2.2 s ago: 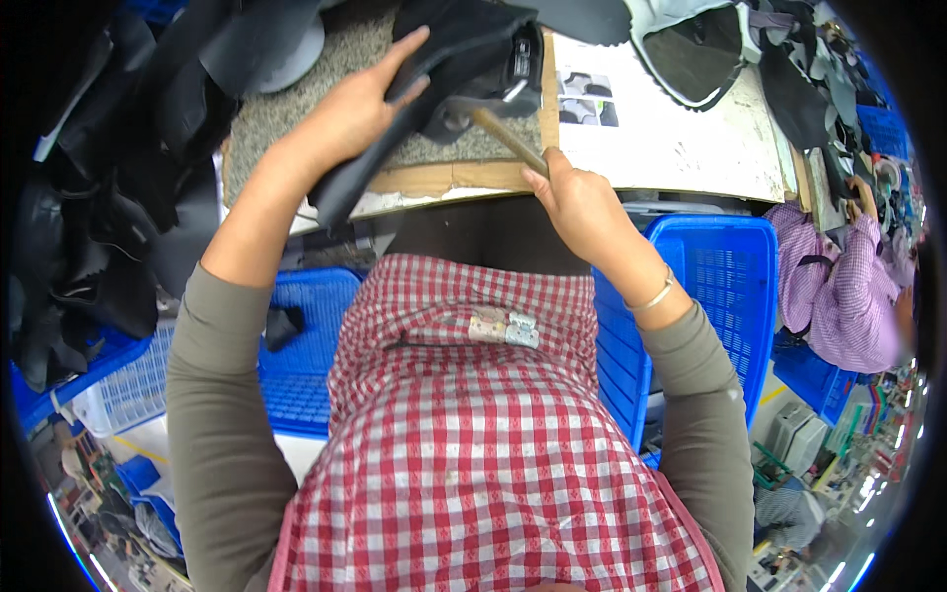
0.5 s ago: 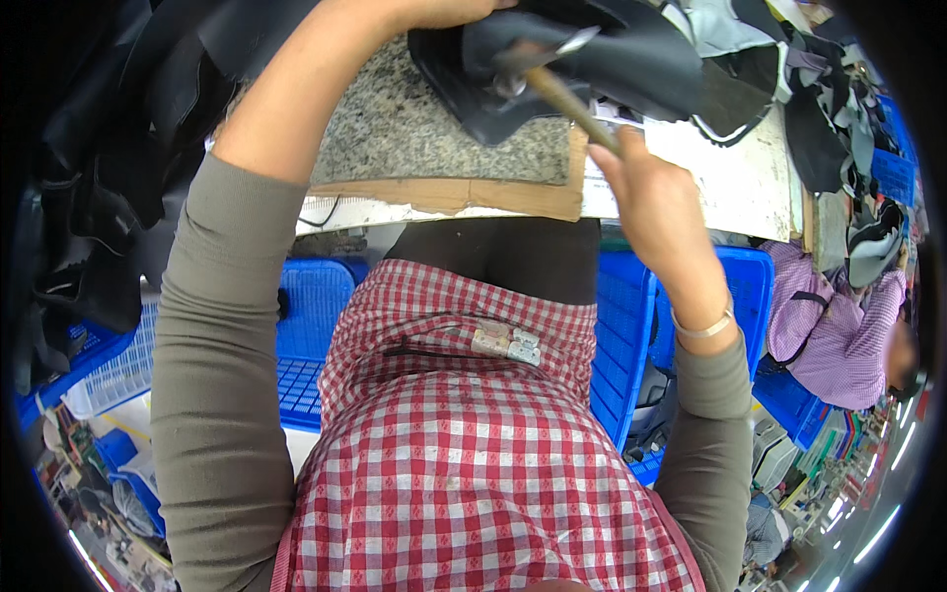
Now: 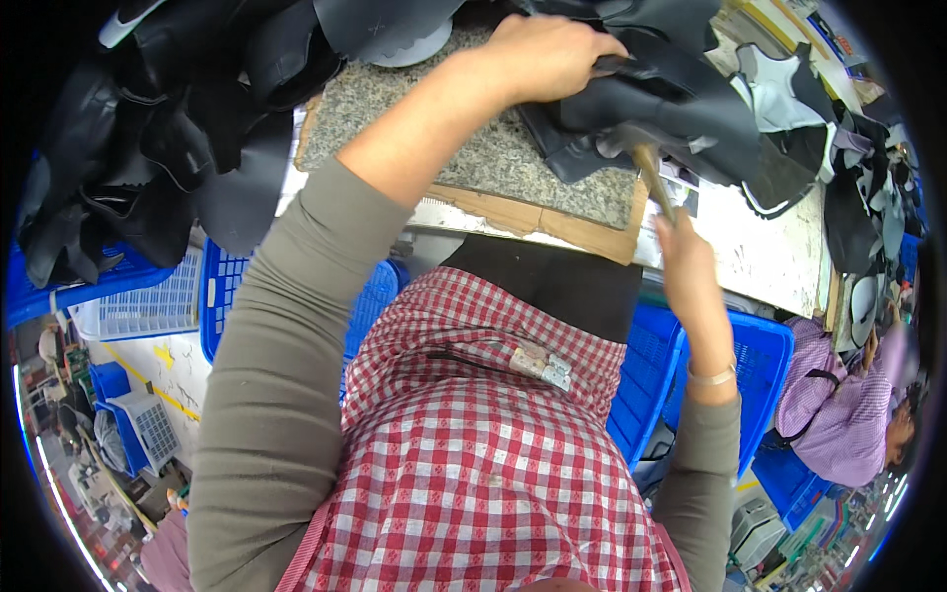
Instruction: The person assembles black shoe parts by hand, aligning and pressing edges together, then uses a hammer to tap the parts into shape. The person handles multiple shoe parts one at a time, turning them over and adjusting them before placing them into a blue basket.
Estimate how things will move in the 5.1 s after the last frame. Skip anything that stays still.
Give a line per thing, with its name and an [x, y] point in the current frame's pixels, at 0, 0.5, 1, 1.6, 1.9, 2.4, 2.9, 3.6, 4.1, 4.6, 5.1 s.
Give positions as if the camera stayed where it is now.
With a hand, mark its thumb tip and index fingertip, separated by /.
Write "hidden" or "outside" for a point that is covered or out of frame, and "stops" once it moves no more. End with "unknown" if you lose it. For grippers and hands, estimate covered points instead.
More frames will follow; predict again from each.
wooden-handled hammer: [653, 181] [610, 298] [614, 284] [610, 162] [664, 143] [578, 152] [602, 149] [711, 193] [598, 192] [626, 171] [664, 147]
black shoe upper: [636, 111] [290, 284] hidden hidden hidden hidden hidden hidden hidden hidden hidden
black shoe upper: hidden outside outside [598, 93] [578, 108] [578, 99] [567, 106] [449, 131] [527, 131] [541, 127] [536, 132]
left hand: [573, 66]/[606, 56] [245, 339]/[239, 295] outside [512, 82]/[564, 64] [580, 56]/[605, 41] [558, 48]/[576, 29] [543, 52]/[564, 29] outside [538, 94]/[562, 22] [536, 145]/[582, 70] [539, 148]/[540, 49]
right hand: [660, 212]/[668, 221] [611, 332]/[623, 321] [616, 315]/[632, 317] [623, 206]/[645, 204] [643, 192]/[662, 187] [599, 194]/[627, 179] [613, 178]/[644, 186] [681, 270]/[694, 263] [598, 230]/[619, 231] [628, 212]/[646, 217] [644, 195]/[660, 205]

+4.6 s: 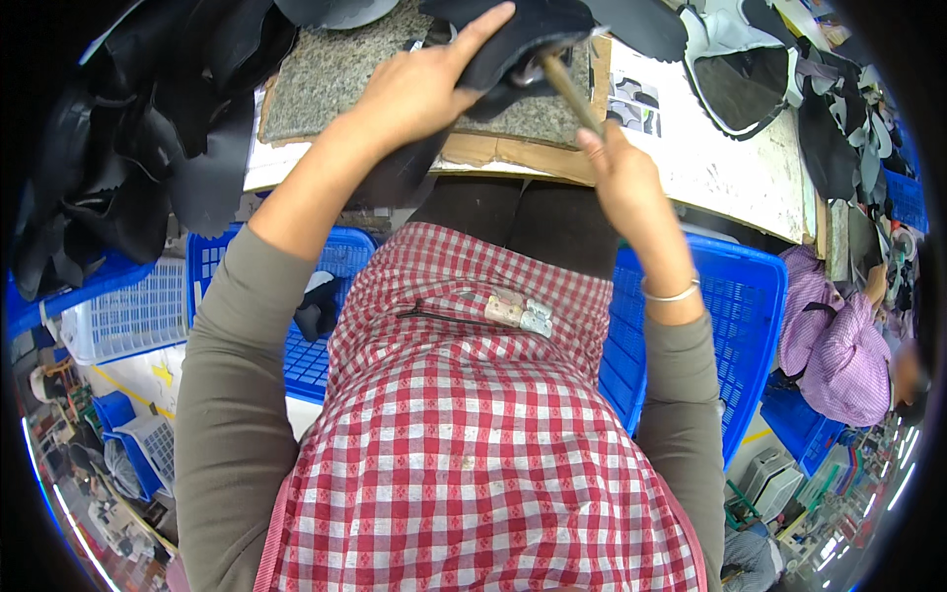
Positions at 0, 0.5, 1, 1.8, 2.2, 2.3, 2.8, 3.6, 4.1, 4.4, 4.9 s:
wooden-handled hammer: [573, 96] [607, 70] [608, 168] [660, 147] [560, 120] [569, 127] [566, 81] [569, 108] [644, 88] [590, 132] [554, 158]
black shoe upper: [481, 67] [477, 73] [292, 303] hidden hidden hidden hidden hidden hidden hidden hidden
black shoe upper: [639, 22] [639, 22] [639, 22] outside [555, 35] [555, 35] [507, 40] [520, 38] [427, 0] [522, 30] outside
left hand: [480, 86]/[510, 8] [483, 87]/outside [252, 332]/[244, 276] outside [443, 153]/[483, 135] [453, 117]/[522, 97] [487, 10]/outside [456, 38]/outside outside [491, 31]/outside outside
right hand: [581, 132]/[602, 140] [594, 116]/[615, 128] [615, 204]/[627, 216] [657, 190]/[670, 194] [576, 161]/[597, 157] [577, 163]/[599, 158] [570, 131]/[597, 130] [575, 145]/[597, 148] [642, 163]/[660, 160] [598, 166]/[614, 171] [564, 198]/[580, 195]

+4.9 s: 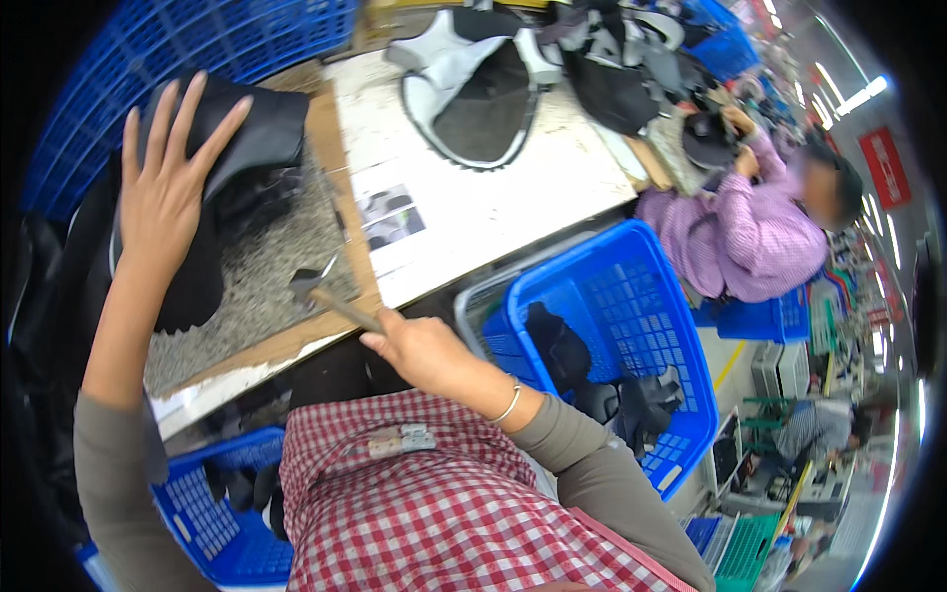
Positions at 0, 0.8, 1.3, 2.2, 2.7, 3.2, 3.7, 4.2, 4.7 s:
wooden-handled hammer: [346, 311] [333, 261] [330, 240] [357, 331] [350, 358] [362, 340] [321, 245] [327, 239] [288, 295]
black shoe upper: [229, 170] [199, 303] [198, 306] [217, 500] [223, 501] [230, 502] stops
black shoe upper: [134, 245] [134, 245] [134, 245] [134, 245] [171, 210] [213, 230] [238, 270] [240, 261] [200, 279]
left hand: [181, 174]/[236, 116] [214, 309]/[193, 250] [209, 300]/[193, 257] [193, 510]/[174, 488] [139, 192]/[125, 207] [178, 242]/[204, 192] [222, 276]/[206, 238] [226, 279]/[208, 243] [176, 256]/[187, 210]
right hand: [369, 339]/[386, 324] [366, 299]/[386, 289] [334, 292]/[349, 277] [374, 369]/[400, 362] [363, 387]/[388, 375] [376, 380]/[400, 368] [341, 281]/[366, 272] [347, 269]/[370, 259] [329, 335]/[351, 309]

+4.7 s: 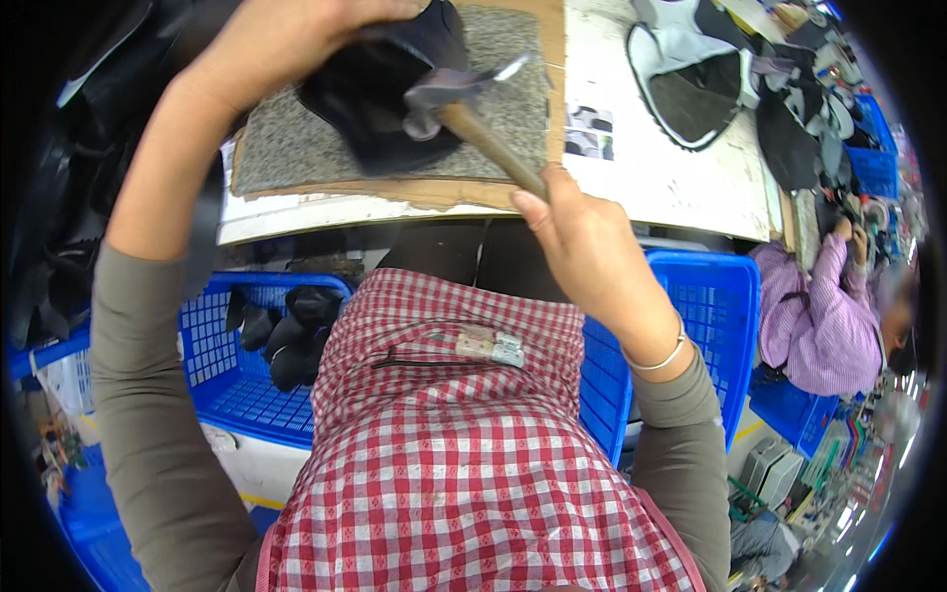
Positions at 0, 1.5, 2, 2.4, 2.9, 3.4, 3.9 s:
wooden-handled hammer: [491, 145] [560, 124] [415, 254] [467, 258] [499, 239] [473, 247] [572, 272]
black shoe upper: [385, 81] [430, 49] [256, 404] hidden hidden hidden hidden
left hand: [369, 45]/[407, 8] [359, 119]/[405, 58] [260, 418]/[242, 385] unknown
right hand: [522, 205]/[549, 193] [558, 168]/[560, 180] [427, 308]/[447, 314] [459, 313]/[478, 315] [475, 284]/[486, 293] [455, 296]/[468, 303] [545, 310]/[547, 316]

